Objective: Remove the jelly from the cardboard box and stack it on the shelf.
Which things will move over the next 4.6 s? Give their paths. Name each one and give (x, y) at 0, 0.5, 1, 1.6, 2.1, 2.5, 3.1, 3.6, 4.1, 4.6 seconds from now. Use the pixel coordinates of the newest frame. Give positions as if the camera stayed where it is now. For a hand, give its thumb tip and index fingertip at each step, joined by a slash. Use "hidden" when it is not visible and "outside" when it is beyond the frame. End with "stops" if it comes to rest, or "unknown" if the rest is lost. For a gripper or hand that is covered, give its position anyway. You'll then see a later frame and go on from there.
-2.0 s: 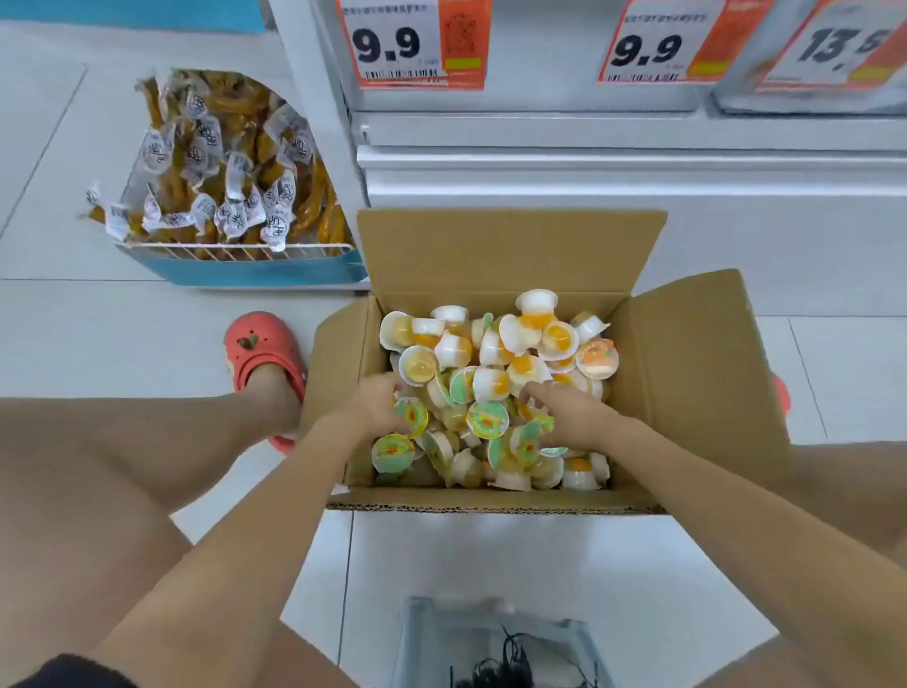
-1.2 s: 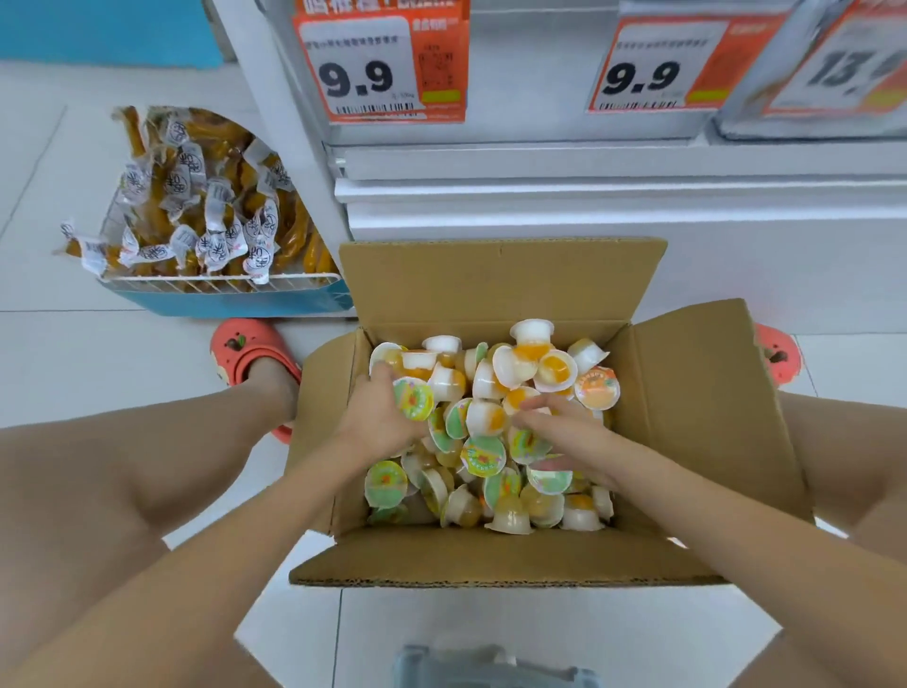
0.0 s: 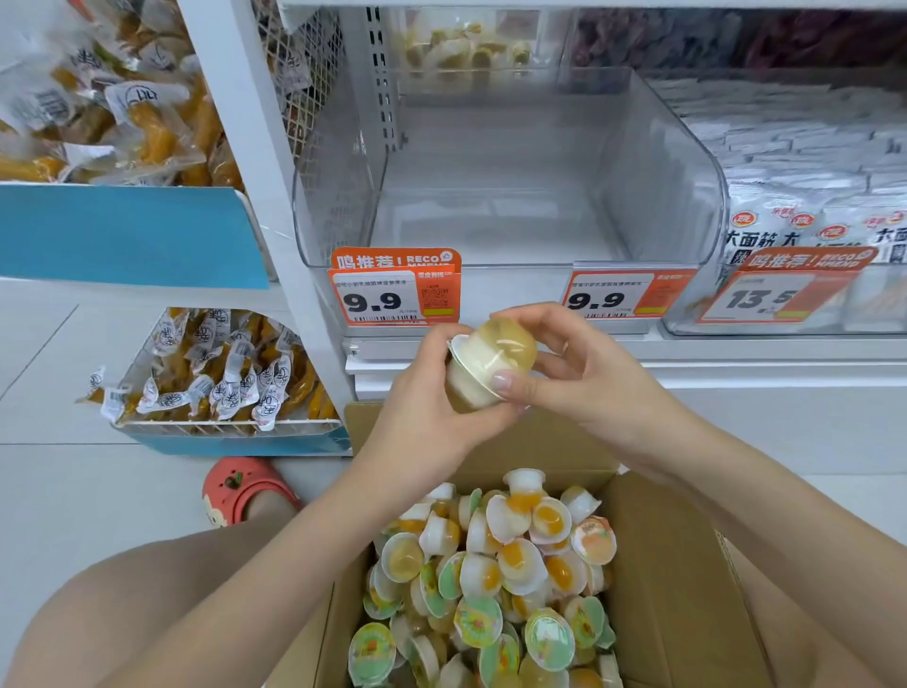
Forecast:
yellow jelly cup with green lid: (469, 386) (472, 367) (482, 215) (378, 189) (379, 189) (379, 190) (388, 196) stops
yellow jelly cup with green lid: (499, 352) (502, 352) (533, 180) (381, 162) stops
left hand: (536, 398)/(494, 341) (517, 401)/(484, 311) (445, 331)/(418, 221) (385, 306)/(408, 233) (387, 292)/(409, 232) (390, 292)/(411, 230) (359, 284)/(346, 233) (414, 611)/(415, 600) (432, 615)/(422, 570) (424, 611)/(428, 568)
right hand: (491, 379)/(490, 326) (461, 389)/(477, 330) (470, 216)/(509, 171) (376, 193)/(387, 154) (372, 186)/(389, 145) (375, 184)/(392, 139) (440, 159)/(445, 101) (527, 634)/(515, 597) (554, 680)/(532, 588) (548, 662)/(530, 604)

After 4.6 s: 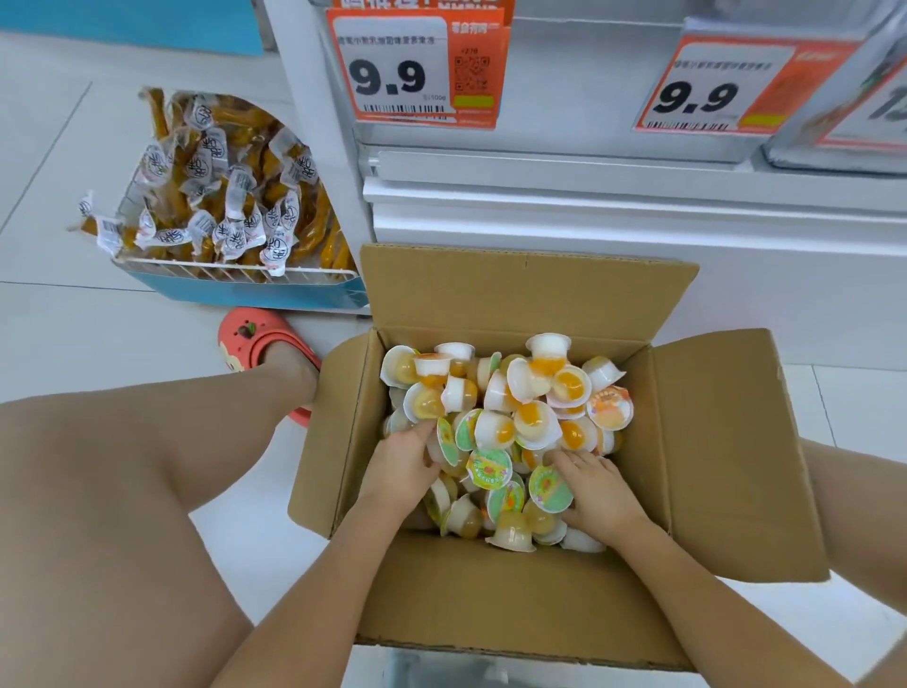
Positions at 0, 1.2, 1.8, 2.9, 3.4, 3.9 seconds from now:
yellow jelly cup with green lid: (437, 448) (552, 225) (563, 221) outside outside outside
yellow jelly cup with green lid: (550, 488) (636, 213) (640, 202) outside stops
left hand: (440, 455)/(445, 419) (595, 243)/(588, 212) (628, 186)/(619, 214) (394, 83)/(412, 66) (375, 113)/(398, 102) (402, 412)/(421, 404)
right hand: (552, 506)/(540, 458) (588, 274)/(575, 164) (583, 255)/(573, 157) outside outside (555, 431)/(550, 407)

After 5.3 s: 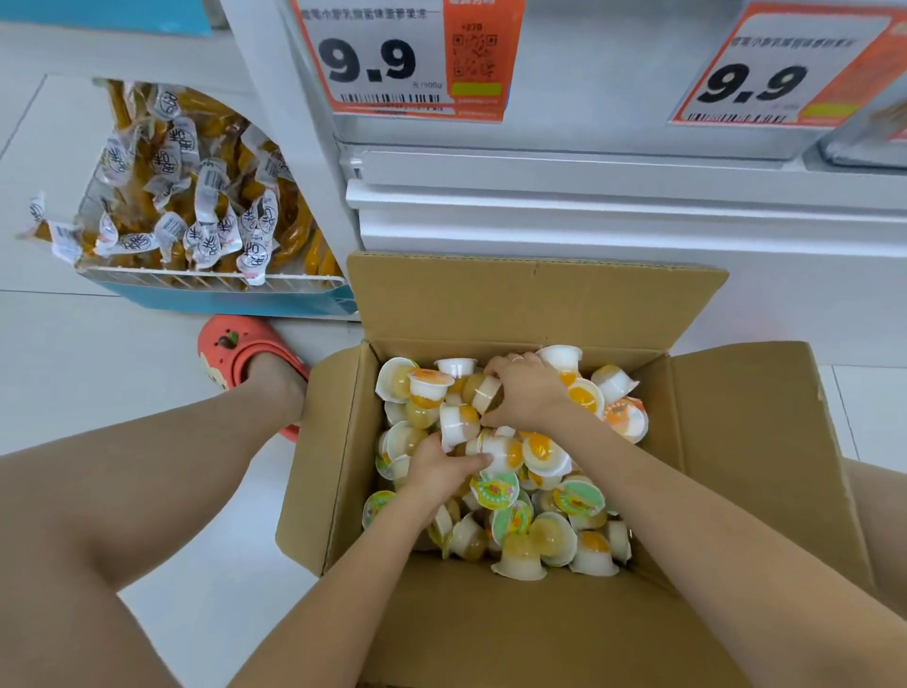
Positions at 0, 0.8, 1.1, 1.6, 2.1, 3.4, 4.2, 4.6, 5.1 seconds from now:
yellow jelly cup with green lid: hidden (506, 312) (568, 283) (576, 265) outside outside outside hidden hidden
yellow jelly cup with green lid: (485, 392) (575, 294) (645, 242) (652, 233) outside outside outside stops
left hand: (490, 453)/(480, 439) (535, 322)/(541, 311) (616, 274)/(620, 273) (658, 262)/(641, 252) (402, 98)/(366, 75) (415, 116)/(357, 75) (416, 198)/(372, 141) (429, 427)/(426, 397) (403, 506)/(394, 498)
right hand: (478, 412)/(487, 366) (538, 358)/(561, 261) (591, 338)/(604, 172) (596, 320)/(561, 189) outside (377, 2)/outside outside (574, 438)/(557, 415) (551, 519)/(491, 492)

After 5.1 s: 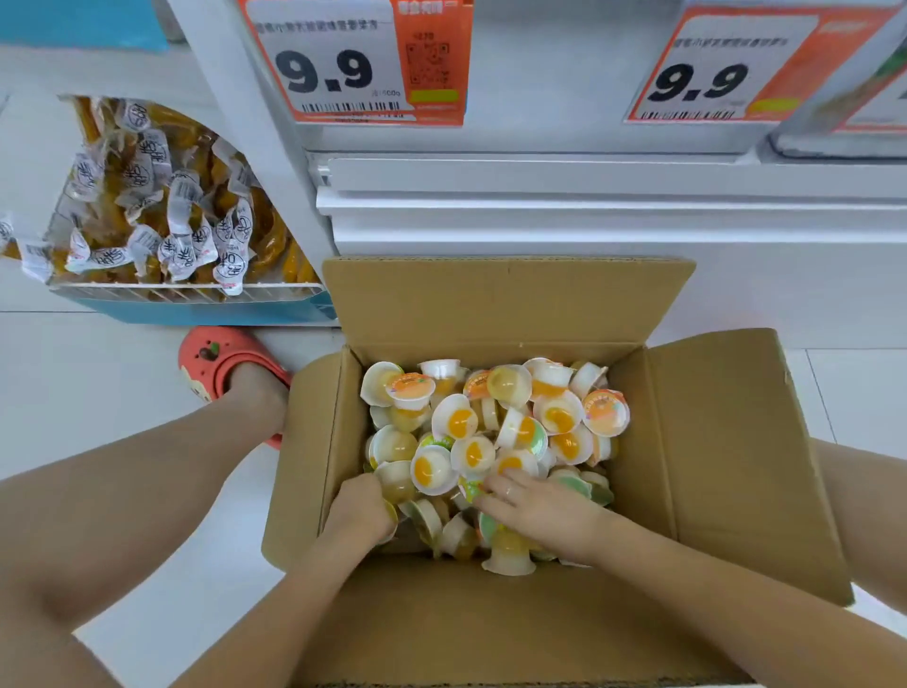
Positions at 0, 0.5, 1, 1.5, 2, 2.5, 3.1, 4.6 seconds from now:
yellow jelly cup with green lid: (383, 521) (388, 524) (416, 430) (519, 270) (545, 310) (537, 331) outside hidden
yellow jelly cup with green lid: hidden hidden (454, 434) (666, 260) (662, 309) (658, 314) hidden outside
left hand: (391, 510)/(382, 502) (395, 524)/(385, 484) (434, 480)/(420, 414) (627, 386)/(601, 266) (645, 431)/(660, 339) (651, 368)/(646, 318) (442, 165)/(398, 111) (376, 148)/(333, 69)
right hand: (537, 515)/(478, 492) (438, 519)/(423, 515) (431, 472)/(448, 419) (587, 343)/(559, 174) (581, 402)/(541, 239) (578, 403)/(527, 218) outside (347, 8)/outside

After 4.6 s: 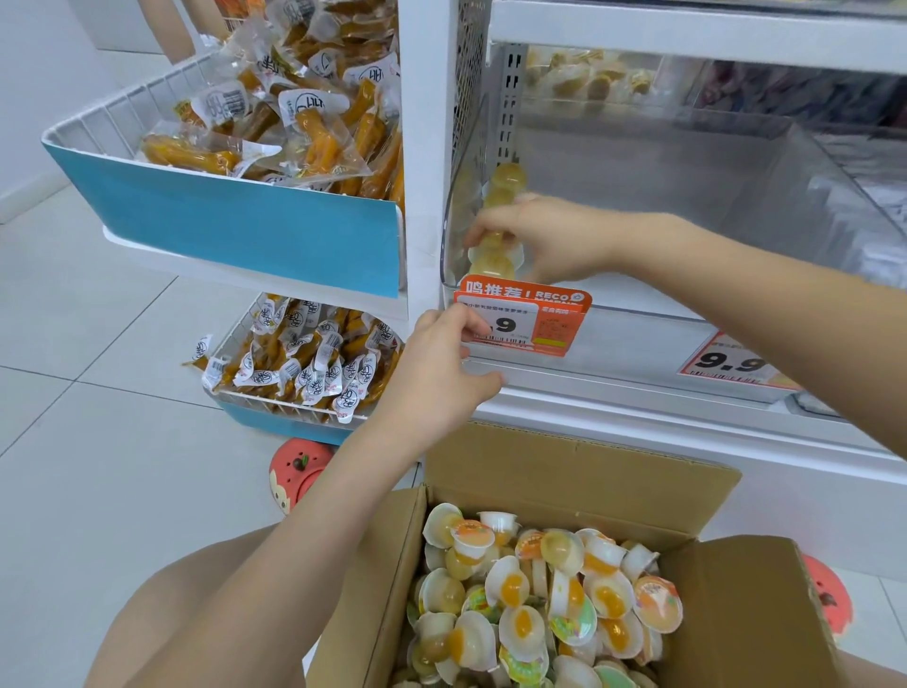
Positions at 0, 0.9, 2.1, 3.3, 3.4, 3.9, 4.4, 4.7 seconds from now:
yellow jelly cup with green lid: hidden hidden (445, 517) (591, 468) (604, 467) (611, 458) (689, 348) (603, 209)
yellow jelly cup with green lid: (561, 550) (561, 550) (562, 537) (648, 485) (660, 479) (669, 462) (774, 355) (631, 182)
left hand: (508, 369)/(493, 325) (464, 569)/(480, 541) (433, 552)/(452, 503) (604, 492)/(624, 456) (628, 485)/(643, 454) (650, 492)/(656, 450) (660, 439)/(640, 407) (552, 358)/(539, 340)
right hand: (500, 283)/(467, 238) (600, 628)/(590, 583) (548, 552)/(545, 526) (633, 517)/(631, 442) (633, 515)/(628, 437) (637, 512)/(625, 414) (692, 391)/(708, 300) (589, 215)/(614, 187)

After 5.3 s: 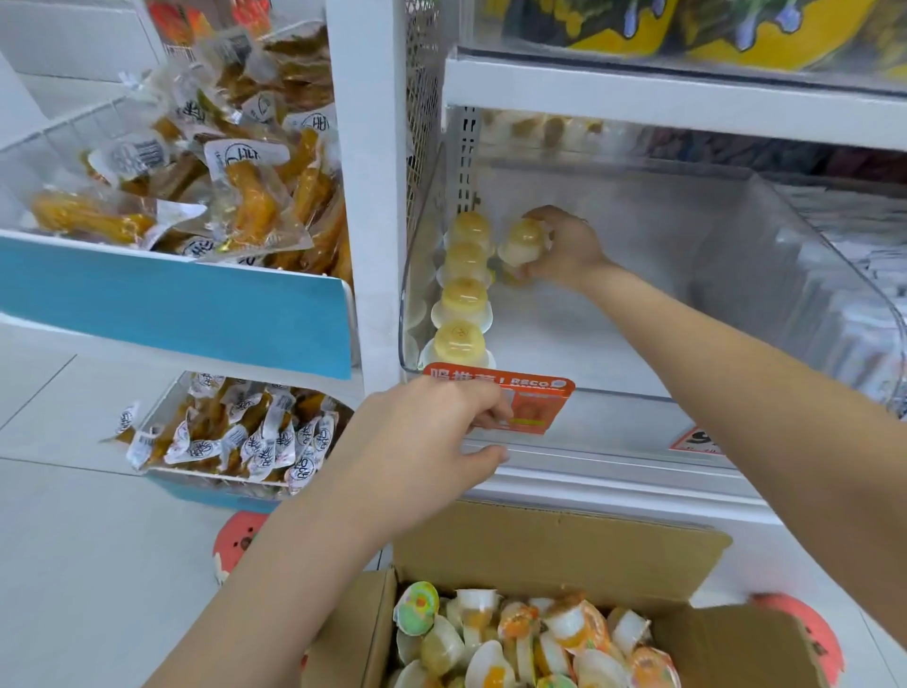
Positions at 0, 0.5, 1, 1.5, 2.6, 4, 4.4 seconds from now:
yellow jelly cup with green lid: (417, 607) (417, 607) (417, 607) (417, 607) (440, 606) (602, 578) (591, 271)
yellow jelly cup with green lid: outside outside outside outside (566, 685) (686, 598) (646, 257)
left hand: (515, 441)/(520, 404) (511, 442)/(518, 405) (488, 500)/(503, 481) (422, 671)/(422, 629) (442, 632)/(425, 583) (673, 614)/(656, 555) (517, 447)/(519, 422)
right hand: (511, 269)/(524, 224) (512, 266)/(539, 211) (687, 456)/(672, 442) outside/(551, 672) outside/(564, 655) (650, 665)/(608, 520) (586, 292)/(613, 230)

